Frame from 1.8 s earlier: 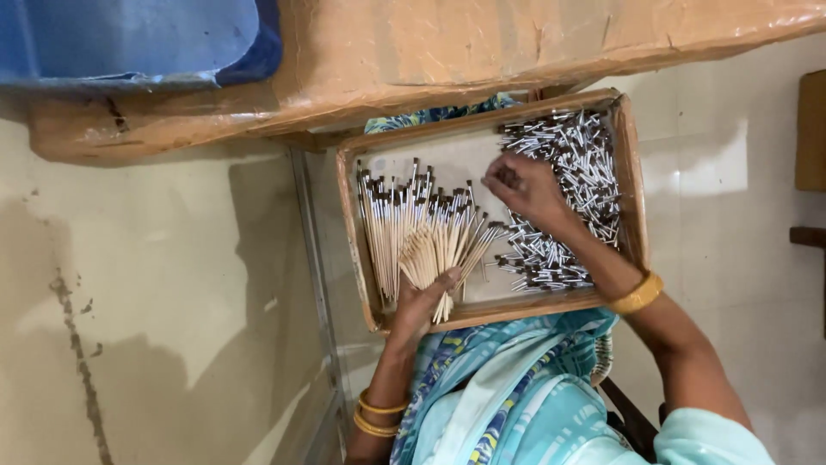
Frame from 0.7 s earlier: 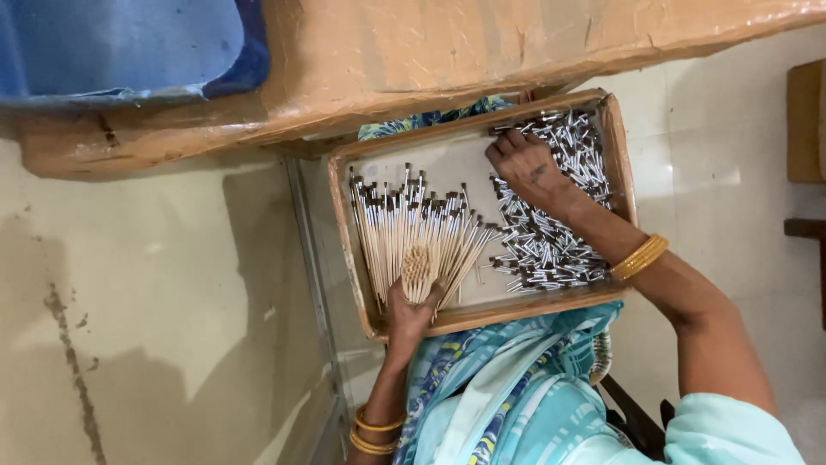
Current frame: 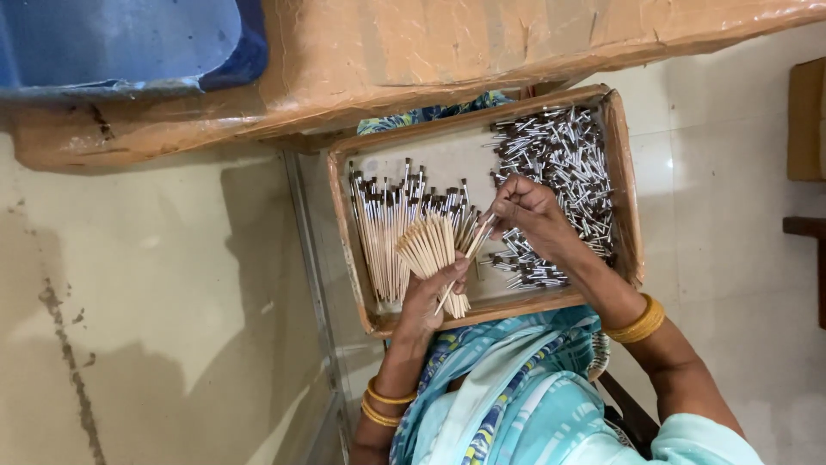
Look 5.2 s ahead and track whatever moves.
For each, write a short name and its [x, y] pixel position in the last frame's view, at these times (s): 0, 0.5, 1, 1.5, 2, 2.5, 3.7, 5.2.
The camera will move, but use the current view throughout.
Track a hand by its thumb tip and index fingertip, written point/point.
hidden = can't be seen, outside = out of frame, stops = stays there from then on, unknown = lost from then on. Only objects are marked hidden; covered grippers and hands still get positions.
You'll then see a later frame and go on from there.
bundle of wooden brush handles: [432, 256] [445, 274] [418, 263] [431, 258] [457, 277] [415, 264] [437, 256] [446, 269]
left hand: [459, 265]/[459, 255] [446, 285]/[439, 262] [446, 271]/[439, 259] [460, 271]/[459, 262] [464, 282]/[455, 266] [442, 275]/[438, 269] [462, 265]/[467, 258] [468, 276]/[462, 261]
right hand: [499, 200]/[499, 207] [489, 176]/[483, 169] [480, 171]/[482, 172] [499, 208]/[495, 214] [483, 220]/[479, 228] [519, 157]/[502, 148] [507, 204]/[501, 204] [490, 224]/[487, 228]

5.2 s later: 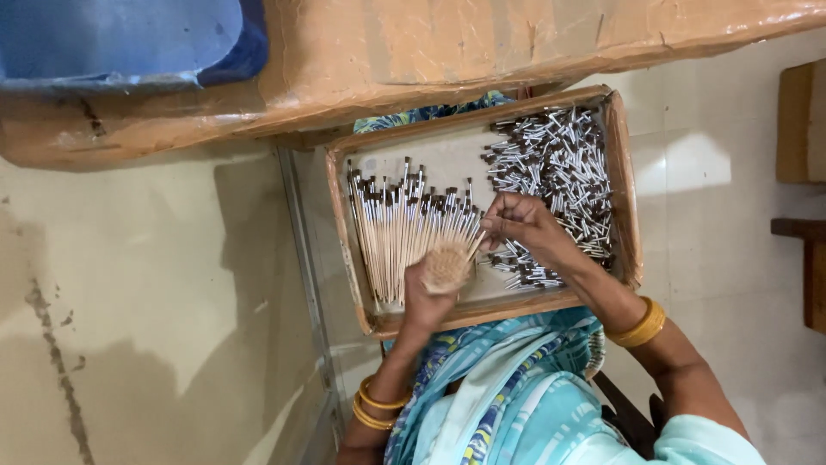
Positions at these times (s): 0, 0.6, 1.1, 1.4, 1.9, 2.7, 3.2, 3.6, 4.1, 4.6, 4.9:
bundle of wooden brush handles: [445, 267] [410, 269] [424, 257] [430, 254] [465, 281] [432, 258] [436, 258] [460, 276] [425, 262] stops
left hand: [467, 275]/[461, 259] [436, 279]/[427, 271] [449, 267]/[443, 256] [459, 263]/[461, 254] [473, 285]/[460, 266] [461, 272]/[451, 259] [465, 272]/[467, 263] [464, 284]/[455, 265] [448, 276]/[445, 269] [462, 269]/[456, 265] [461, 272]/[458, 261]
right hand: [489, 223]/[487, 227] [521, 163]/[507, 145] [505, 171]/[503, 171] [507, 199]/[504, 203] [490, 217]/[489, 227] [500, 191]/[497, 194] [505, 214]/[504, 218] [483, 207]/[482, 208] [486, 166]/[483, 159] [503, 204]/[499, 207] [496, 216]/[497, 220]

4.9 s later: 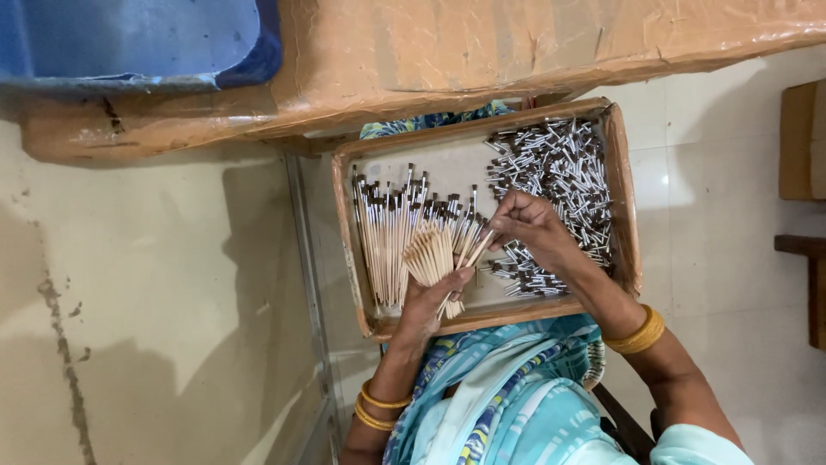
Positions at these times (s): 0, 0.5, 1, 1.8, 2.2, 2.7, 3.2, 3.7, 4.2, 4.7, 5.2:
bundle of wooden brush handles: [431, 261] [456, 286] [426, 269] [434, 262] [454, 280] [435, 266] [429, 269] [426, 264] [428, 263] [446, 284] [424, 268]
left hand: [462, 274]/[458, 263] [465, 289]/[450, 267] [449, 276]/[437, 257] [461, 273]/[464, 262] [471, 286]/[468, 266] [458, 282]/[454, 271] [455, 276]/[453, 262] [454, 275]/[458, 264] [459, 280]/[463, 270] [454, 290]/[445, 266] [446, 278]/[440, 270]
right hand: [497, 219]/[497, 224] [482, 192]/[490, 193] [490, 160]/[481, 141] [502, 212]/[497, 220] [495, 231]/[492, 238] [514, 176]/[511, 166] [515, 171]/[516, 165] [502, 208]/[498, 215] [495, 224]/[493, 229] [496, 200]/[495, 199] [507, 162]/[497, 150]

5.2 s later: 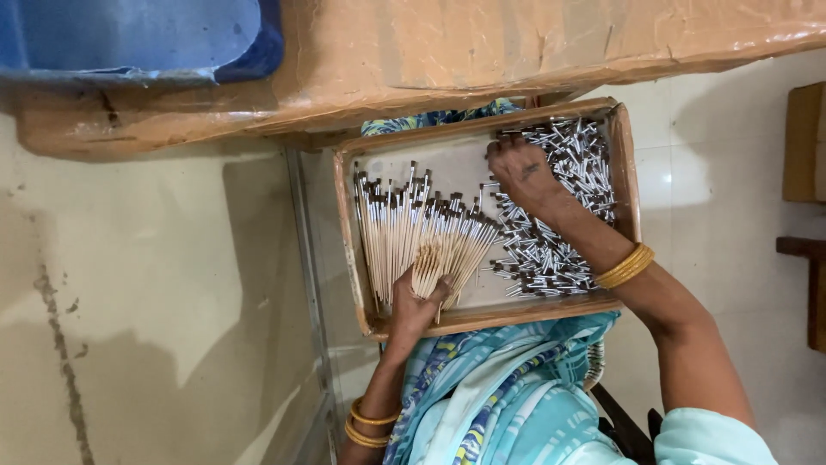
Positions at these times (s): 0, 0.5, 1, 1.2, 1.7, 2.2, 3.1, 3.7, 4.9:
bundle of wooden brush handles: [427, 267] [420, 267] [421, 261] [423, 263] [433, 259] [452, 282] [438, 260] [407, 263] [462, 289]
left hand: [449, 278]/[443, 270] [446, 272]/[446, 268] [449, 270]/[448, 267] [450, 271]/[448, 260] [456, 271]/[460, 261] [454, 291]/[448, 265] [466, 271]/[468, 265] [433, 267]/[434, 257] [466, 297]/[457, 274]
right hand: [512, 162]/[502, 149] [521, 146]/[522, 143] [500, 167]/[500, 164] [498, 171]/[496, 161] [507, 209]/[503, 213] [495, 204]/[491, 205] [505, 207]/[509, 207] [491, 226]/[468, 216] [492, 224]/[493, 233]

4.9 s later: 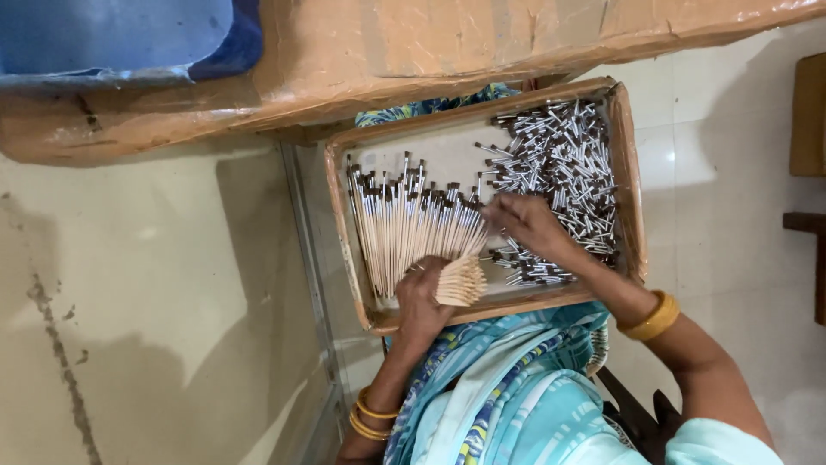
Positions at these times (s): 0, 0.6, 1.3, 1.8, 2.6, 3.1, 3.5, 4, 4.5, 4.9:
bundle of wooden brush handles: [460, 280] [421, 259] [427, 259] [431, 275] [428, 247] [463, 271] [426, 257] [418, 251] [461, 279] [426, 268]
small wooden paintbrush: hidden hidden hidden hidden hidden hidden hidden [453, 250] [470, 244] hidden
left hand: [464, 288]/[453, 266] [449, 268]/[445, 253] [456, 271]/[460, 265] [447, 283]/[438, 267] [454, 255]/[456, 250] [469, 274]/[459, 254] [448, 268]/[443, 260] [442, 261]/[447, 251] [467, 278]/[456, 257] [442, 280]/[434, 261]
right hand: [488, 213]/[490, 223] [492, 191]/[489, 191] [495, 218]/[492, 224] [486, 173]/[487, 165] [499, 194]/[494, 195] [491, 216]/[486, 224] [508, 167]/[494, 150] [488, 194]/[484, 199] [487, 214]/[483, 221] [505, 169]/[493, 151]

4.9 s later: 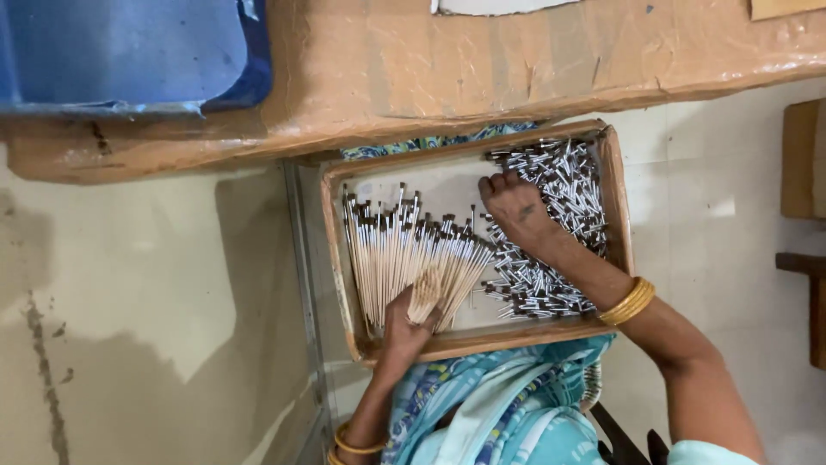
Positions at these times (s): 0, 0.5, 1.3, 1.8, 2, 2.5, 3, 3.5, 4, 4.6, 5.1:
bundle of wooden brush handles: [425, 293] [414, 275] [429, 297] [413, 283] [423, 283] [449, 297] [418, 295] [433, 285] [471, 312] [407, 296] [429, 284]
small wooden paintbrush: hidden hidden hidden hidden [455, 285] [473, 278] [478, 305] stops
small wooden paintbrush: hidden hidden hidden hidden hidden hidden hidden [466, 288] [479, 272] hidden hidden
left hand: [440, 306]/[432, 287] [446, 284]/[443, 276] [438, 309]/[433, 295] [439, 289]/[411, 283] [450, 289]/[450, 281] [467, 310]/[456, 286] [437, 304]/[421, 282] [458, 294]/[461, 280] [474, 310]/[468, 285] [426, 307]/[419, 289] [455, 291]/[458, 280]
right hand: [504, 198]/[493, 180] [489, 208]/[484, 209] [490, 230]/[482, 223] [501, 197]/[501, 191] [496, 226]/[493, 225] [488, 250]/[487, 253] [487, 180]/[480, 159] [508, 234]/[504, 239] [496, 247]/[495, 253] [497, 199]/[491, 190] [501, 231]/[498, 235]

